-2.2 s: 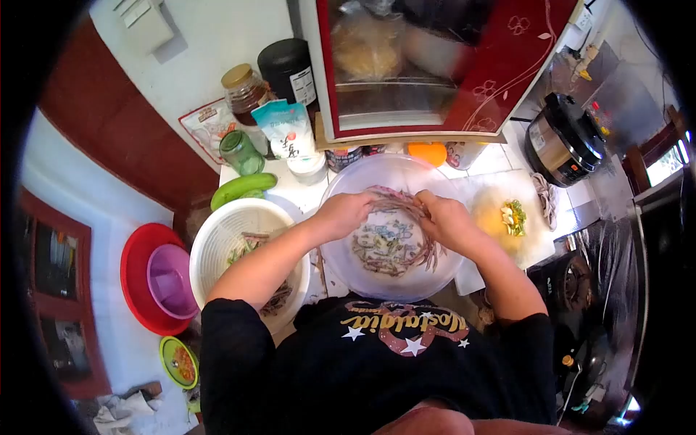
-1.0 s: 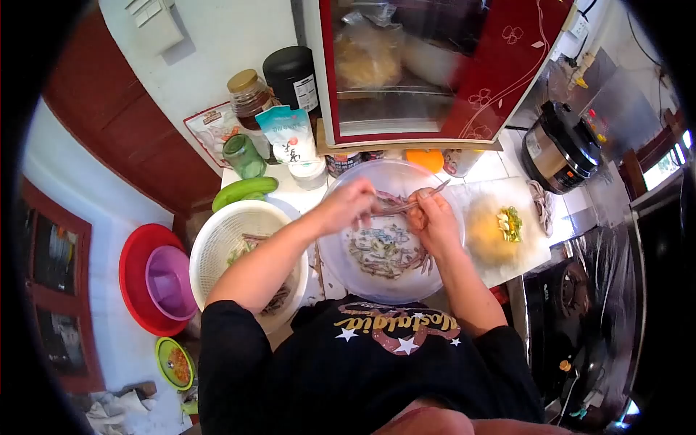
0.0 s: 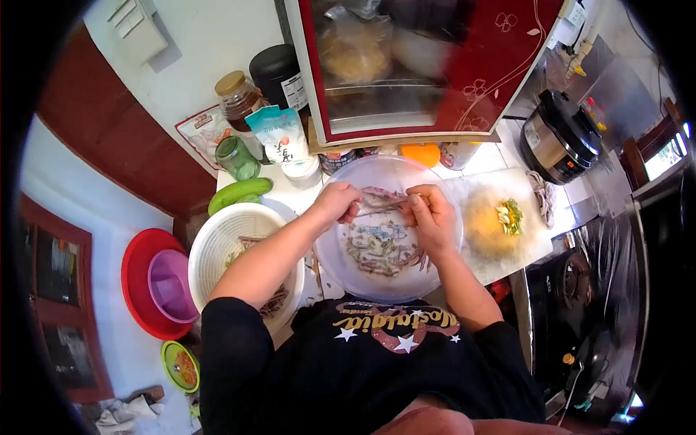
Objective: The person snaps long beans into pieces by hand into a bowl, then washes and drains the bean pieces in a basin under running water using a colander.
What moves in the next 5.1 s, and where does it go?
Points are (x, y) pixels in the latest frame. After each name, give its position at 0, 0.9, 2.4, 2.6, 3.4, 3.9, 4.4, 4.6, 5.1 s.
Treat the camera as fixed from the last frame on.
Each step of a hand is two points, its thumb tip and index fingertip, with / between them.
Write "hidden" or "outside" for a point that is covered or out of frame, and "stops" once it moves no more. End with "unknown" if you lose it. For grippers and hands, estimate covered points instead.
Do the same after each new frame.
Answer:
purple long bean: (383, 202) (276, 202) hidden hidden hidden hidden hidden hidden hidden
purple long bean: hidden (387, 200) (457, 178) (464, 175) (453, 169) (452, 175) (440, 183) (429, 191) (409, 185)
left hand: (363, 194)/(362, 201) (286, 210)/(288, 205) (398, 218)/(394, 225) (408, 226)/(404, 226) (420, 218)/(408, 226) (418, 192)/(421, 195) (417, 185)/(415, 189) (420, 204)/(418, 210) (406, 184)/(406, 188)
right hand: (413, 195)/(410, 193) (399, 212)/(395, 196) (461, 168)/(463, 175) (468, 168)/(469, 174) (448, 177)/(451, 182) (432, 185)/(427, 183) (441, 188)/(436, 189) (432, 190)/(428, 188) (411, 197)/(415, 191)

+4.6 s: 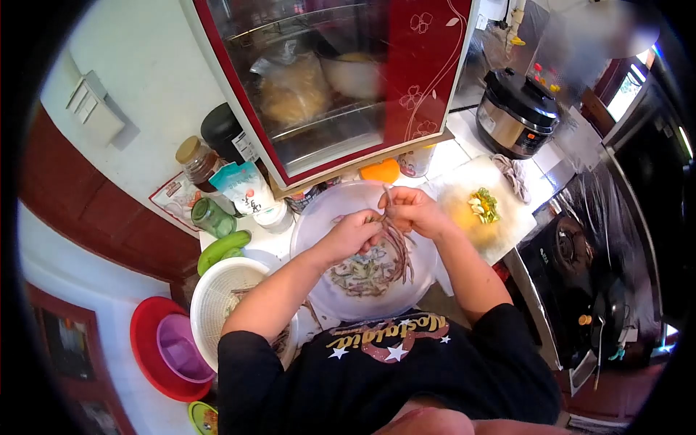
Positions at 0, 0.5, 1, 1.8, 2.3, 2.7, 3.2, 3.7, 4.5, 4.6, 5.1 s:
purple long bean: (387, 209) (368, 208) (359, 197) (292, 227) hidden hidden hidden hidden hidden hidden hidden
purple long bean: hidden hidden hidden (389, 226) (384, 197) (367, 209) (346, 195) (371, 190) (377, 203) (371, 207) (364, 212)
left hand: (382, 223)/(382, 230) (364, 208)/(366, 211) (358, 204)/(352, 205) (308, 211)/(305, 215) (369, 230)/(374, 229) (364, 219)/(369, 224) (356, 211)/(363, 208) (355, 225)/(360, 224) (367, 220)/(372, 224) (363, 219)/(366, 224) (358, 208)/(362, 213)
right hand: (389, 208)/(384, 206) (372, 219)/(375, 213) (366, 197)/(366, 202) (394, 225)/(390, 217) (386, 192)/(386, 192) (380, 203)/(377, 210) (372, 240)/(371, 236) (390, 181)/(386, 184) (385, 195)/(380, 193) (385, 194)/(378, 194) (375, 206)/(373, 208)

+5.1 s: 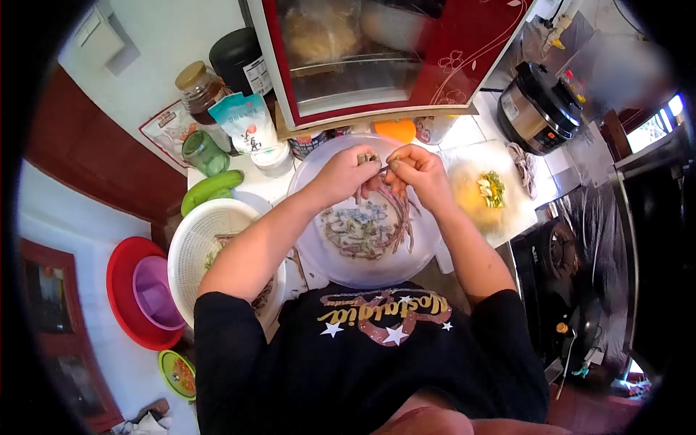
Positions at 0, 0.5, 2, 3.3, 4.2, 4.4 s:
purple long bean: (383, 167) (254, 211) hidden hidden hidden hidden
purple long bean: hidden hidden (383, 174) (418, 152) (410, 158) (401, 160)
left hand: (378, 162)/(380, 169) (265, 221)/(265, 220) (384, 180)/(385, 184) (382, 206)/(383, 206) (374, 194)/(380, 203) (363, 185)/(365, 192)
right hand: (396, 163)/(393, 165) (406, 212)/(406, 201) (387, 173)/(392, 169) (415, 163)/(419, 162) (389, 184)/(386, 178) (417, 153)/(412, 154)

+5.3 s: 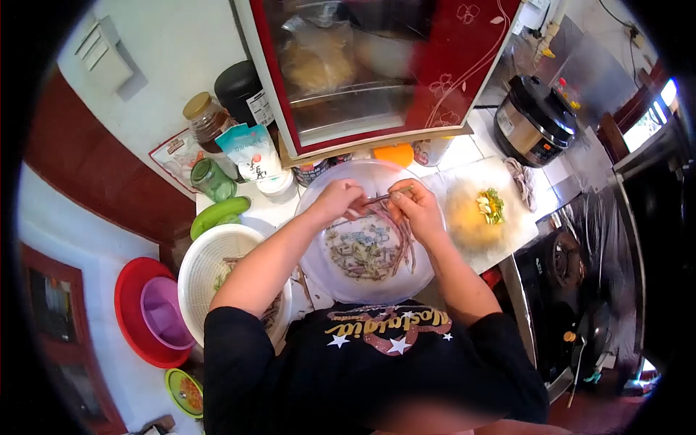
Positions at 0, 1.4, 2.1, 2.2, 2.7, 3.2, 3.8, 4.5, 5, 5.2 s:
purple long bean: (381, 198) (375, 182) hidden hidden hidden hidden hidden hidden hidden hidden
purple long bean: hidden hidden (377, 198) (381, 195) (388, 191) (370, 188) (408, 196) (384, 196) (387, 204) (375, 199)
left hand: (361, 190)/(363, 197) (370, 185)/(367, 179) (272, 252)/(271, 239) (302, 243)/(309, 245) (389, 197)/(395, 202) (358, 207)/(366, 206) (341, 195)/(342, 197) (345, 189)/(347, 195) (383, 212)/(385, 218) (359, 189)/(361, 195)
right hand: (395, 196)/(392, 192) (384, 182)/(381, 185) (378, 194)/(378, 190) (376, 183)/(379, 177) (414, 221)/(413, 217) (394, 233)/(387, 219) (399, 198)/(400, 198) (418, 180)/(413, 184) (394, 195)/(391, 195) (393, 196)/(392, 200)

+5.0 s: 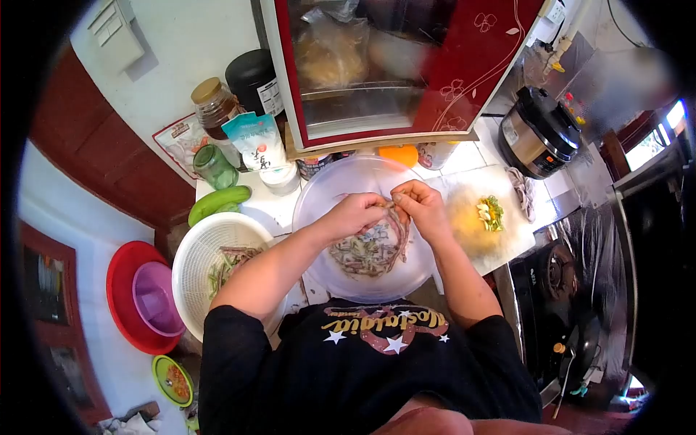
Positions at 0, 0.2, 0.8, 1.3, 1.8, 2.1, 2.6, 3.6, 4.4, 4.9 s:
purple long bean: (390, 203) (379, 197) (310, 212) hidden hidden hidden hidden hidden hidden hidden
purple long bean: hidden hidden (391, 217) (394, 202) (383, 203) (402, 209) (404, 189) (407, 188) (408, 194) (382, 177)
left hand: (387, 210)/(388, 217) (364, 186)/(366, 192) (326, 192)/(326, 194) (388, 189)/(393, 181) (374, 176)/(372, 173) (355, 196)/(355, 184) (378, 208)/(385, 197) (374, 208)/(376, 215) (386, 190)/(386, 190) (379, 184)/(374, 188)
right hand: (398, 194)/(395, 194) (398, 196)/(396, 199) (402, 232)/(396, 233) (398, 217)/(395, 215) (382, 218)/(383, 225) (402, 204)/(397, 213) (380, 214)/(384, 201) (423, 171)/(418, 173) (417, 178)/(413, 176) (376, 214)/(374, 215)

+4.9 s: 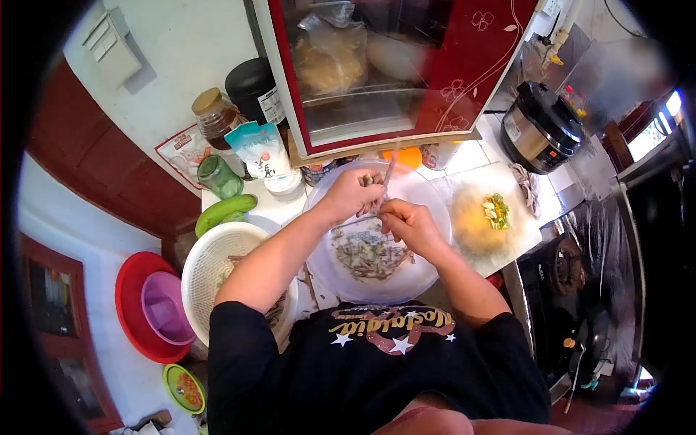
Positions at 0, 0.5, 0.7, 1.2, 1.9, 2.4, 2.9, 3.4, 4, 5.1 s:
purple long bean: (387, 182) (372, 168) (366, 169) (376, 174) (383, 198) (383, 196) (277, 171) hidden hidden hidden
purple long bean: hidden hidden hidden hidden hidden hidden hidden (363, 199) (368, 207) (389, 206)
left hand: (384, 189)/(380, 193) (376, 182)/(373, 189) (374, 184)/(371, 188) (372, 200)/(376, 197) (373, 209)/(369, 209) (387, 204)/(386, 204) (297, 168)/(297, 167) (282, 236)/(273, 219) (349, 213)/(343, 215) (391, 195)/(401, 205)
right hand: (383, 219)/(381, 220) (379, 207)/(383, 204) (382, 203)/(384, 203) (410, 199)/(409, 196) (400, 187)/(398, 191) (391, 196)/(396, 195) (374, 241)/(374, 233) (380, 206)/(380, 201) (377, 213)/(379, 202) (405, 224)/(399, 215)

